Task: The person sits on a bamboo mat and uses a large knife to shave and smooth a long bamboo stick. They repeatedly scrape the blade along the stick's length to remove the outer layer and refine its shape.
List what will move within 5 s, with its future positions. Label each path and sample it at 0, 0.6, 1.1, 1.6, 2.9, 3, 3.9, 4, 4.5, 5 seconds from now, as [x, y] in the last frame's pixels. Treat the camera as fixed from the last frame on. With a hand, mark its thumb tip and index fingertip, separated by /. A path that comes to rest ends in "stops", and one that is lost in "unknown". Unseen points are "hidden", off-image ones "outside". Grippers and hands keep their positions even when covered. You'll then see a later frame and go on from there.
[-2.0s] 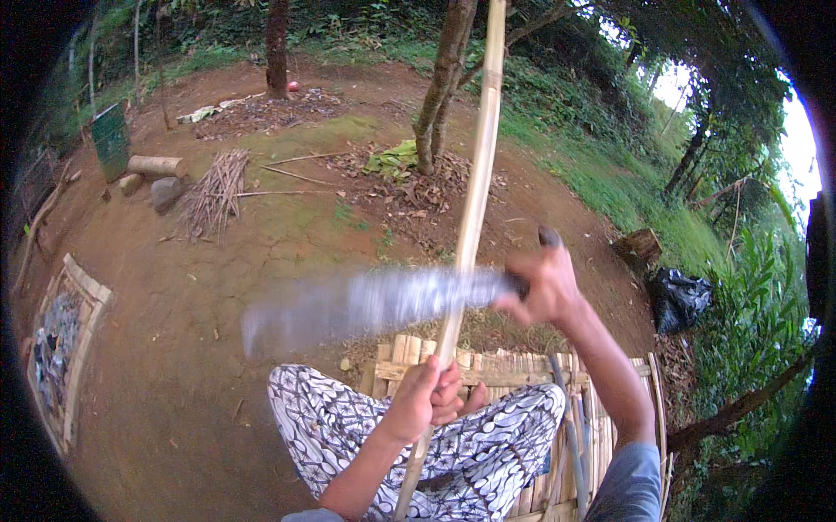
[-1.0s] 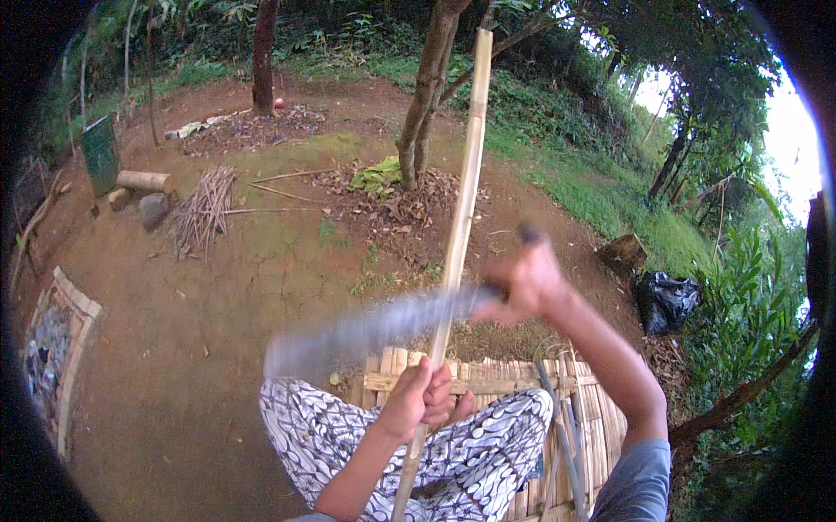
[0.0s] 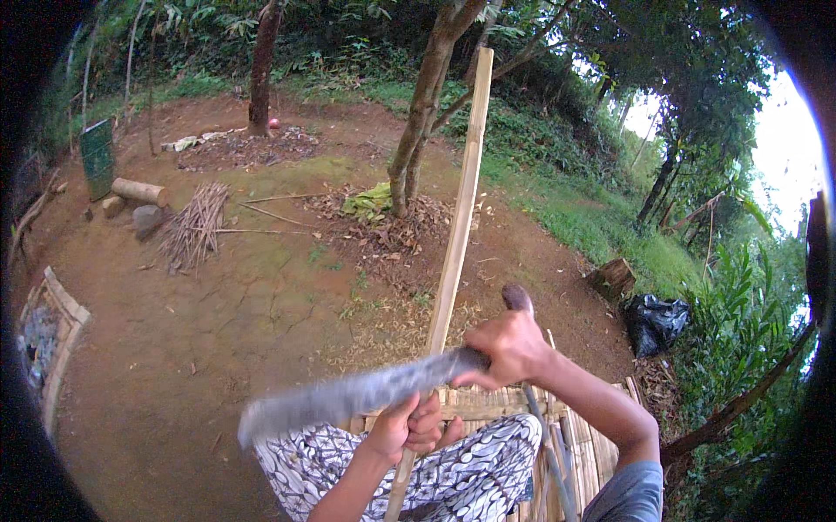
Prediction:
long bamboo stick: [448, 287] [465, 276] [466, 289] [452, 280] [453, 263] [437, 265] [477, 283] [491, 290] [480, 301] [481, 305]
large knife with wooden handle: [385, 386] [470, 180] [522, 150] [392, 400] [445, 144] [386, 264] [529, 174] [544, 161] [543, 154] [494, 140]
left hand: [410, 385]/[415, 418] [418, 381]/[424, 416] [424, 383]/[429, 418] [418, 377]/[424, 409] [419, 381]/[411, 417] [412, 378]/[402, 412] [435, 375]/[437, 407] [447, 376]/[449, 409] stops
right hand: [460, 365]/[488, 344] [517, 237]/[531, 245] [530, 189]/[543, 214] [455, 379]/[477, 348] [493, 216]/[505, 224] [460, 287]/[476, 270] [537, 200]/[512, 228] [537, 189]/[513, 213] [511, 224]/[524, 233] [501, 221]/[517, 228]

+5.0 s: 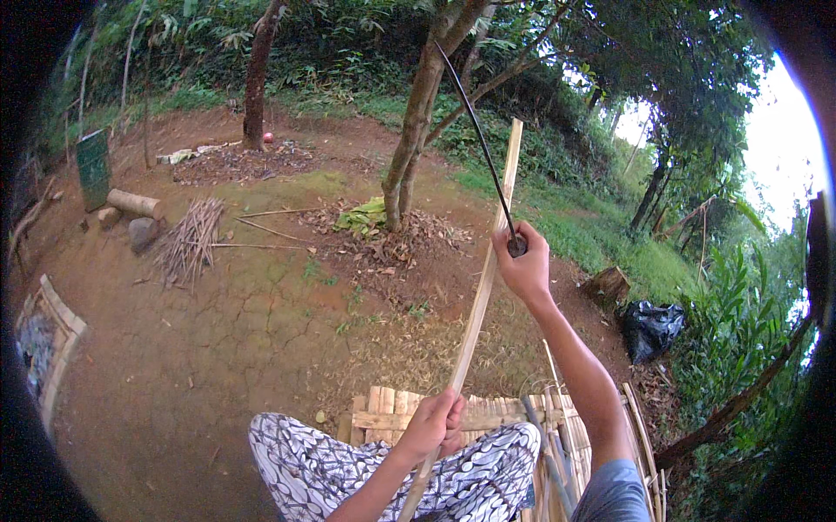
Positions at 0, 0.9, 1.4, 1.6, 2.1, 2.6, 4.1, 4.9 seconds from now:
long bamboo stick: [475, 317] [446, 318] [398, 318] [381, 318] [385, 329] [407, 339] [386, 358] [352, 381]
large knife with wooden handle: [486, 157] [552, 121] [464, 188] [469, 219] [432, 281] [422, 298] [434, 332] [369, 382]
left hand: [447, 388]/[451, 416] [424, 380]/[431, 408] [385, 377]/[395, 404] [371, 377]/[383, 404] [393, 389]/[401, 399] [427, 396]/[425, 393] [379, 405]/[389, 429] [356, 479]/[371, 499]
right hand: [493, 236]/[509, 242] [512, 224]/[530, 242] [485, 269]/[492, 270] [466, 297]/[473, 305] [441, 370]/[433, 360] [423, 394]/[418, 381] [435, 392]/[441, 400] [413, 421]/[415, 416]

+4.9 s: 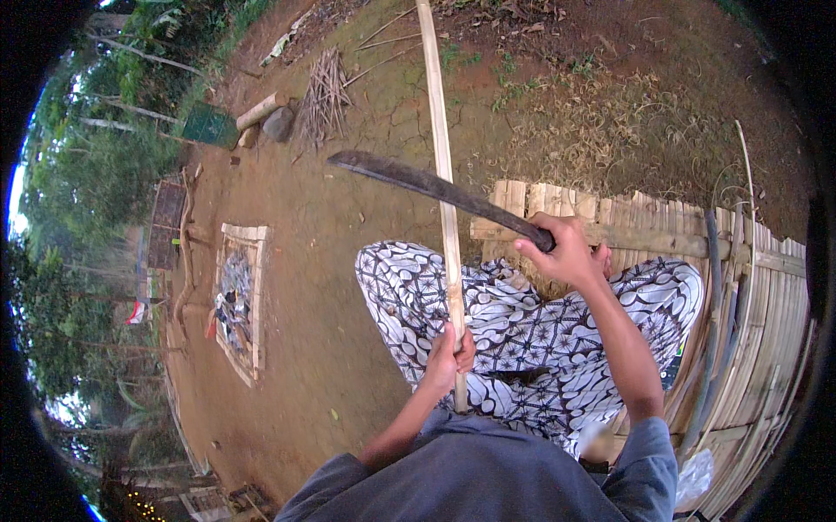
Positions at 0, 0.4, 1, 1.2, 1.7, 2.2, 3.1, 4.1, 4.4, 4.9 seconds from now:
long bamboo stick: [445, 189] [435, 203] [459, 196] [445, 196] [450, 199] [457, 186] [444, 193] [179, 261] [208, 281] [317, 228]
large knife with wooden handle: [451, 193] [404, 313] [407, 325] [425, 255] [408, 269] [410, 287] [478, 163] [490, 149] [483, 150] [480, 158]
left hand: [445, 322]/[464, 346] [453, 339]/[460, 357] [439, 326]/[443, 342] [433, 321]/[434, 337] [436, 324]/[439, 338] [433, 325]/[432, 334] [416, 341]/[422, 352] [261, 305]/[292, 284] [265, 299]/[299, 292] [309, 297]/[364, 290]
right hand: [514, 247]/[529, 233] [469, 324]/[484, 298] [469, 313]/[491, 287] [481, 283]/[506, 267] [474, 290]/[498, 273] [473, 299]/[494, 281] [519, 222]/[534, 227] [533, 219]/[541, 242] [530, 225]/[535, 233] [527, 230]/[533, 237]

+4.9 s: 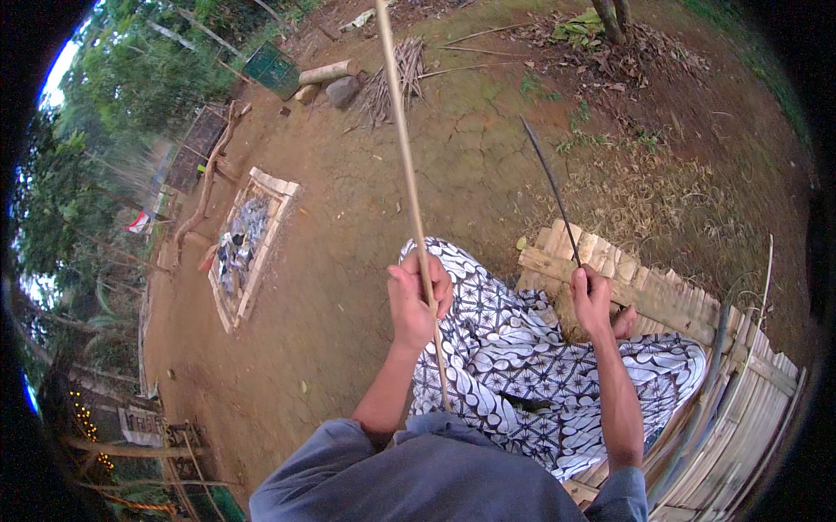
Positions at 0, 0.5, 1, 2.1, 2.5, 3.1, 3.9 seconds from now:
long bamboo stick: [413, 202] [415, 213] [455, 218] [514, 228] [496, 231] [493, 226] [533, 218]
large knife with wooden handle: [555, 193] [523, 216] [477, 299] [477, 271] [468, 314] [467, 282] [529, 232]
left hand: [384, 267]/[434, 278] [432, 288]/[442, 301] [443, 327]/[456, 352] [470, 333]/[473, 370] [464, 336]/[469, 371] [459, 340]/[468, 372] [474, 367]/[474, 397]
right hand: [576, 272]/[576, 279] [562, 281]/[572, 288] [533, 322]/[545, 302] [532, 311]/[555, 303] [518, 331]/[542, 318] [523, 320]/[544, 309] [574, 274]/[594, 279]

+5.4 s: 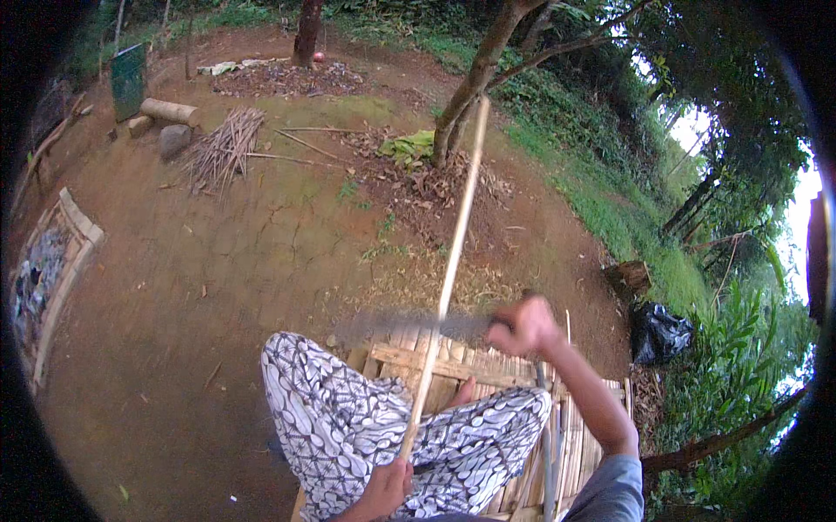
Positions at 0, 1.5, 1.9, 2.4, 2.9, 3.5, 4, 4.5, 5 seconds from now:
long bamboo stick: [447, 287] [469, 305] [499, 305] [516, 308] [504, 292] [498, 295] [506, 285] [493, 289] [497, 295]
large knife with wooden handle: [438, 322] [423, 317] [501, 232] [552, 235] [425, 368] [443, 354] [493, 256] [516, 221] [436, 377]
left hand: [399, 457]/[402, 481] [413, 465]/[415, 478] [439, 479]/[428, 477] [434, 444]/[445, 470] [454, 387]/[461, 415] [449, 389]/[454, 416] [447, 387]/[456, 418] [441, 391]/[449, 423] [446, 390]/[461, 416]
right hand: [487, 336]/[503, 324] [470, 336]/[500, 321] [497, 312]/[500, 308] [511, 316]/[510, 314] [485, 389]/[503, 368] [500, 368]/[522, 358] [529, 317]/[540, 324] [546, 281]/[556, 289] [494, 358]/[510, 336]

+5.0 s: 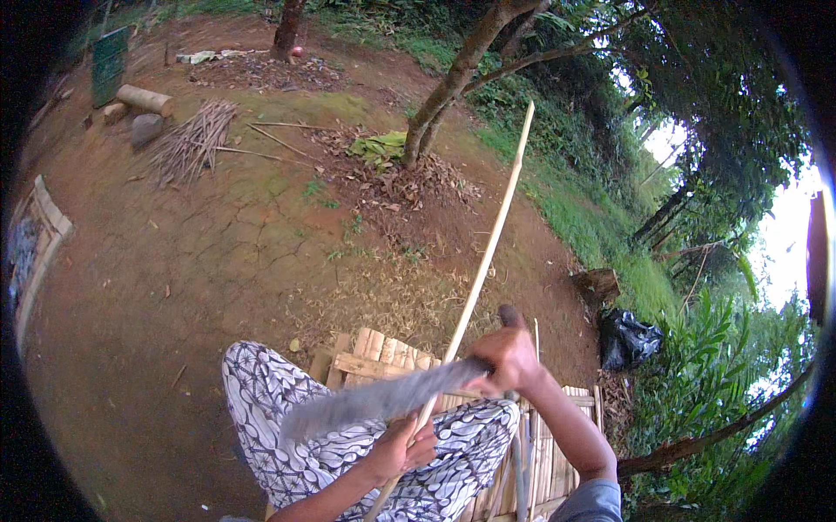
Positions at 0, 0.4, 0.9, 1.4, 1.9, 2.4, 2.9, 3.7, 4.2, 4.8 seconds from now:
long bamboo stick: [468, 311] [460, 309] [453, 301] [463, 308] [455, 302] [439, 304] [444, 312] [464, 305] [439, 296] [449, 287]
large knife with wooden handle: [402, 394] [387, 380] [486, 241] [377, 416] [452, 265] [411, 322] [436, 286] [383, 388] [451, 259] [432, 254]
left hand: [414, 408]/[430, 435] [406, 408]/[411, 440] [399, 407]/[407, 441] [423, 429]/[419, 438] [409, 420]/[410, 447] [396, 411]/[404, 440] [405, 411]/[410, 440] [415, 408]/[422, 433] [406, 405]/[402, 419] [401, 409]/[408, 432]
right hand: [464, 376]/[480, 351] [451, 392]/[476, 369] [509, 312]/[515, 319] [444, 426]/[475, 395] [497, 337]/[512, 333] [473, 358]/[493, 349] [494, 332]/[513, 337] [447, 399]/[464, 373] [496, 308]/[503, 316] [488, 316]/[497, 321]

